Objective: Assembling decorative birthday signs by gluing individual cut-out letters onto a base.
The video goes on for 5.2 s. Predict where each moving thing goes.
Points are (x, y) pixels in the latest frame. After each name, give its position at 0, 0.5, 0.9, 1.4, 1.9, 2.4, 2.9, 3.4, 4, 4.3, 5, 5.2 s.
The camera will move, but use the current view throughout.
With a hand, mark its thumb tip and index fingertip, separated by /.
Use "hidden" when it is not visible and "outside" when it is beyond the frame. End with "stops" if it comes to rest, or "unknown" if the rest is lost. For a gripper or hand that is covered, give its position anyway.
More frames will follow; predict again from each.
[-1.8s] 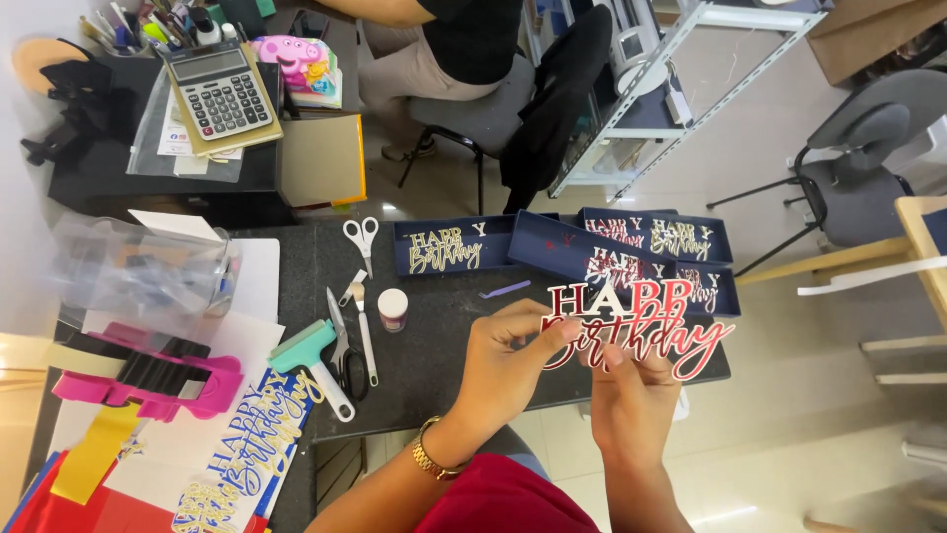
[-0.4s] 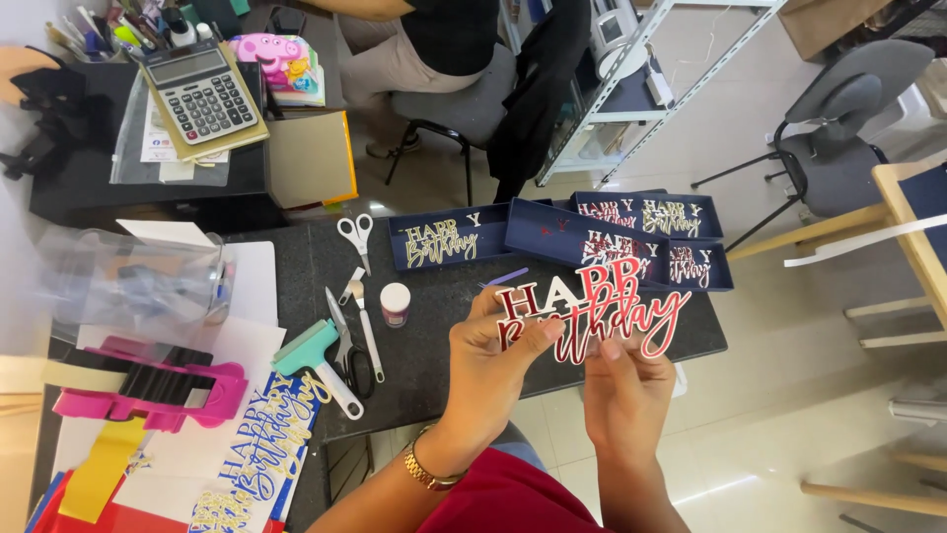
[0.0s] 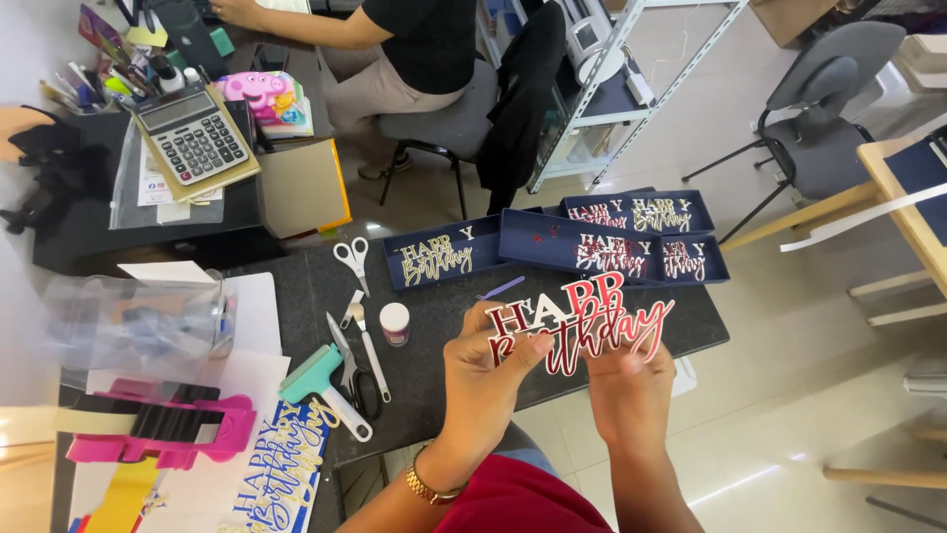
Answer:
red and white Happy Birthday sign: (577, 324) (570, 332) (563, 329) (546, 327) (532, 327) (524, 318) (500, 362) (491, 370) stops
small red cut-out letter A: (537, 238) (537, 238) (537, 238) (537, 238) (537, 238) (537, 238) (537, 238) (537, 238) (537, 238) (535, 236) (534, 229) (524, 256)
left hand: (547, 339)/(546, 351) (541, 344)/(543, 361) (532, 348)/(533, 359) (513, 352)/(513, 364) (507, 346)/(504, 360) (507, 334)/(501, 340) (480, 386)/(445, 357) (429, 501)/(437, 506) (424, 511)/(431, 527) (428, 499)/(436, 509) (455, 465)/(459, 464) (494, 358)/(498, 352)
right hand: (614, 354)/(613, 334) (619, 334)/(610, 341) (625, 340)/(615, 347) (604, 347)/(595, 357) (601, 329)/(573, 308) (580, 322)/(570, 310) (513, 355)/(517, 351) (527, 336)/(528, 336) (549, 236)/(555, 232) (534, 242)/(543, 238) (533, 236)/(539, 235) (523, 267)/(526, 259)

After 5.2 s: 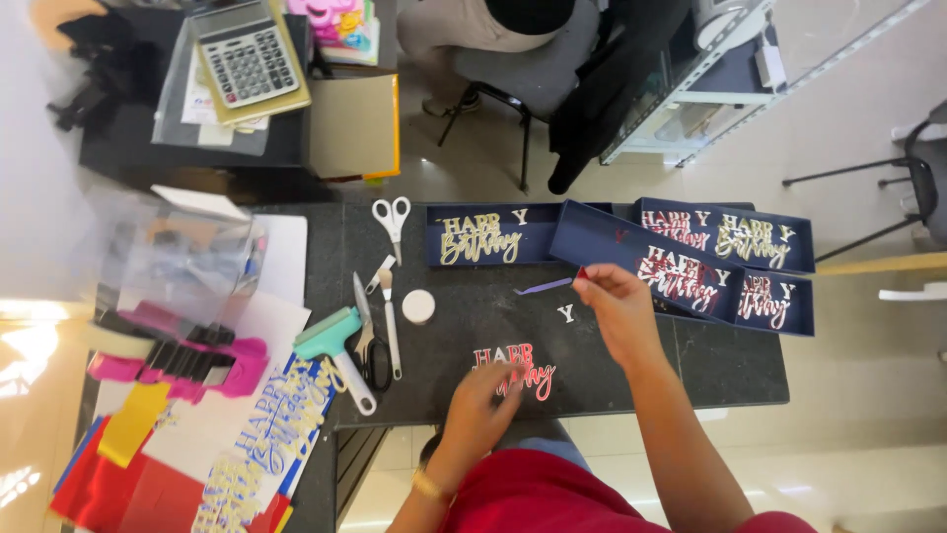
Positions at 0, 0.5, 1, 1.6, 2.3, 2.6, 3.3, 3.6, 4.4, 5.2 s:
small red cut-out letter A: (582, 274) (567, 368) (537, 409) (496, 412) (429, 424) (419, 418) (393, 328) (403, 323) (394, 322) (424, 472)
purple and white glue bottle: (419, 306) (419, 306) (419, 306) (419, 306) (419, 306) (419, 306) (423, 307) (428, 310) (440, 301) (570, 493)
left hand: (519, 381)/(525, 374) (555, 380)/(562, 378) (532, 414)/(534, 406) (486, 413)/(489, 418) (443, 433)/(439, 405) (435, 419)/(441, 399) (389, 330)/(395, 320) (400, 325)/(406, 314) (392, 327)/(397, 314) (439, 461)/(441, 439)
right hand: (577, 284)/(583, 275) (572, 363)/(573, 361) (550, 389)/(538, 394) (534, 397)/(529, 407) (440, 416)/(441, 415) (427, 423)/(422, 416) (403, 325)/(421, 280) (404, 324)/(417, 297) (418, 307)/(427, 288) outside/(539, 448)

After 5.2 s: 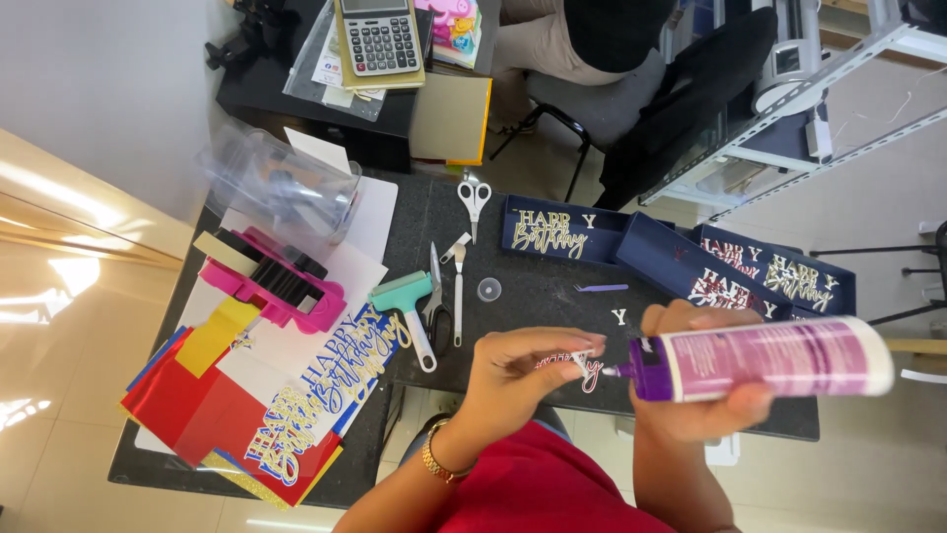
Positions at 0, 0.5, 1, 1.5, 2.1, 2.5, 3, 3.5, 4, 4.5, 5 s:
small red cut-out letter A: (586, 364) (615, 405) (617, 407) (612, 406) (608, 410) (607, 412) (610, 412) (611, 408) (613, 409) (620, 417) (619, 415)
purple and white glue bottle: (755, 363) (792, 437) (786, 440) (786, 442) (791, 453) (795, 462) (803, 460) (790, 450) stops
left hand: (583, 369)/(589, 349) (611, 412)/(617, 392) (614, 416)/(618, 395) (610, 411)/(616, 391) (607, 412)/(609, 397) (606, 413)/(608, 397) (607, 412)/(611, 394) (608, 410)/(612, 395) (608, 409)/(612, 397) (616, 423)/(621, 405) (615, 420)/(620, 401)
right hand: (755, 394)/(706, 345) (788, 470)/(749, 383) (793, 464)/(745, 382) (794, 468)/(745, 380) (794, 484)/(747, 389) (799, 491)/(754, 396) (814, 500)/(756, 397) (802, 489)/(750, 391) (803, 488)/(759, 394) (811, 487)/(780, 392) (812, 485)/(783, 391)

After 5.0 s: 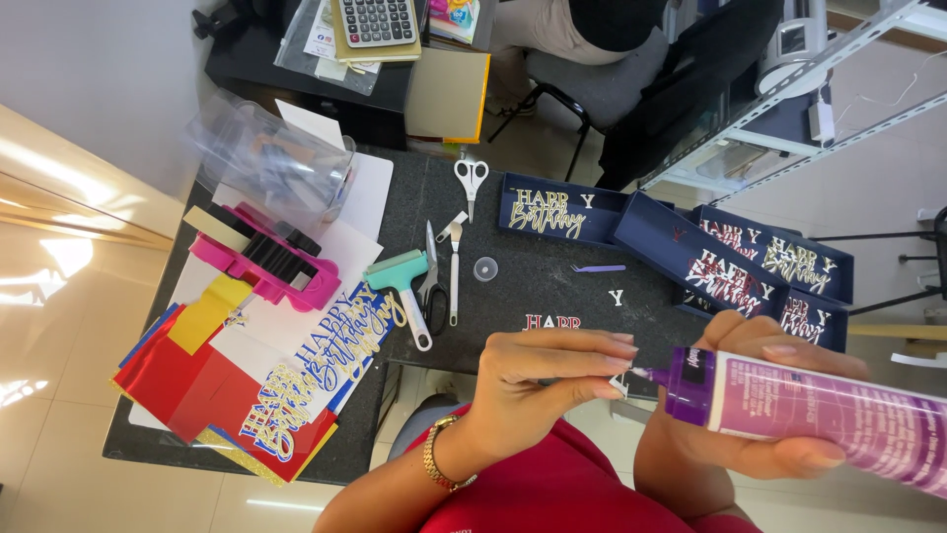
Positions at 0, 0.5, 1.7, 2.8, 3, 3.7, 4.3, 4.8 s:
small red cut-out letter A: (618, 383) (616, 380) (499, 380) (435, 379) (437, 371) (510, 359) (551, 383) (551, 386)
purple and white glue bottle: (806, 407) (803, 405) (566, 252) (511, 251) (495, 266) stops
left hand: (614, 389)/(619, 370) (613, 387)/(618, 368) (496, 385)/(503, 364) (440, 382)/(439, 362) (442, 374)/(441, 355) (510, 362)/(515, 344) (552, 391)/(551, 373) (550, 392)/(551, 374)
right hand: (816, 448)/(788, 359) (805, 449)/(782, 360) (549, 252)/(558, 242) (496, 252)/(510, 252) (470, 271)/(491, 259) (546, 378)/(564, 355) (559, 405)/(572, 379) (557, 400)/(559, 386)

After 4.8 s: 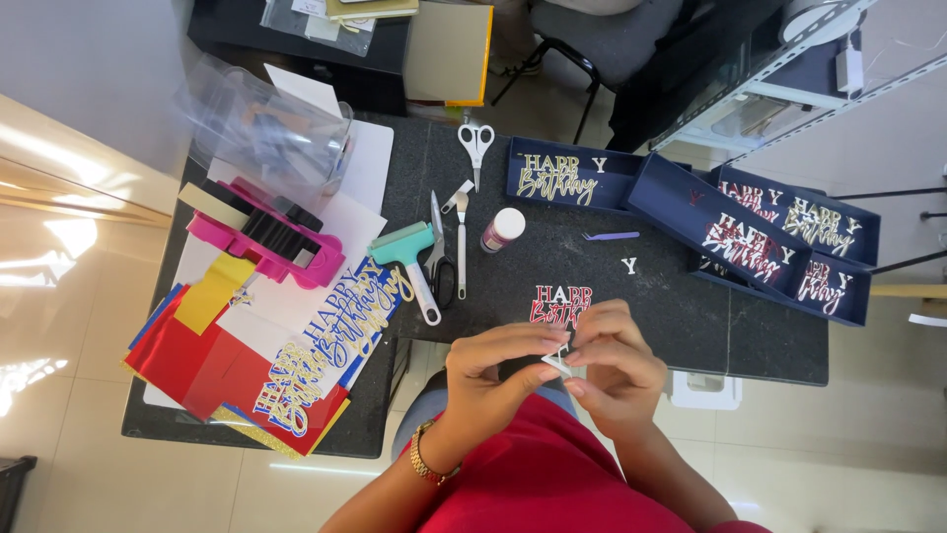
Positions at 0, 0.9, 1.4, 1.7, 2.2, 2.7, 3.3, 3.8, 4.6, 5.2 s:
small red cut-out letter A: (559, 361) (595, 356) (618, 353) (621, 350) (614, 346) (619, 340) (636, 343) (630, 299) (567, 304) (560, 301)
left hand: (559, 367)/(559, 348) (609, 336)/(655, 359) (618, 373)/(633, 317) (622, 368)/(638, 314) (620, 363)/(634, 309) (626, 361)/(635, 304) (639, 368)/(651, 305) (541, 331)/(543, 323) (513, 452)/(517, 443) (543, 309)/(550, 298)
right hand: (567, 375)/(568, 360) (645, 341)/(617, 326) (642, 331)/(610, 319) (627, 370)/(648, 344) (629, 350)/(636, 349) (630, 345)/(636, 345) (647, 350)/(648, 351) (635, 307)/(641, 304) (570, 306)/(571, 301) (568, 306)/(569, 304)

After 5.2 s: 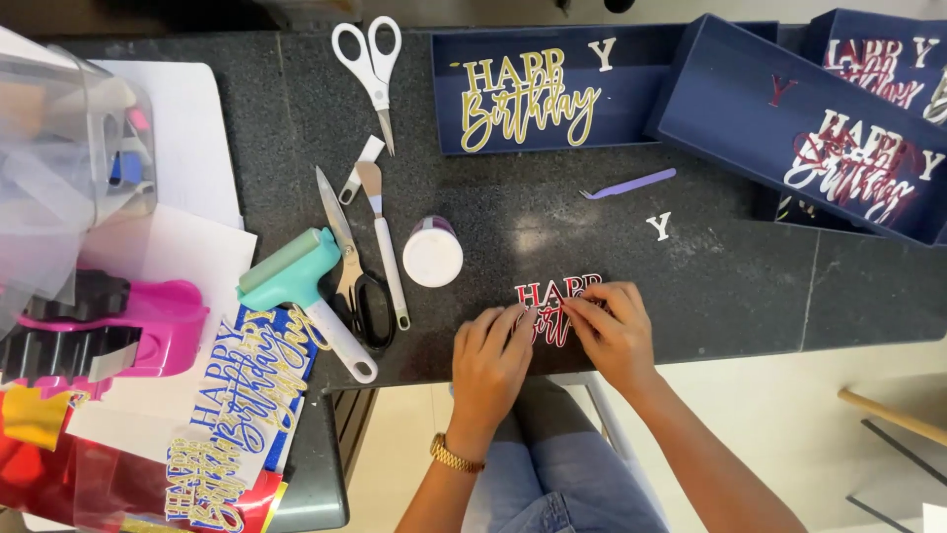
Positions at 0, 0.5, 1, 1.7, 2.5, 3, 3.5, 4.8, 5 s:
left hand: (527, 326)/(537, 311) (535, 317)/(551, 295) (534, 318)/(549, 295) (533, 318)/(548, 293) (540, 322)/(545, 296) (543, 323)/(544, 300) (542, 322)/(544, 299) (538, 326)/(540, 301) (534, 327)/(535, 304)
right hand: (567, 303)/(569, 301) (569, 300)/(570, 298) (569, 300)/(569, 298) (569, 306)/(563, 298) (567, 317)/(559, 302) (559, 310)/(550, 288) (559, 314)/(551, 293) (567, 174)/(588, 125) (551, 102)/(600, 48)

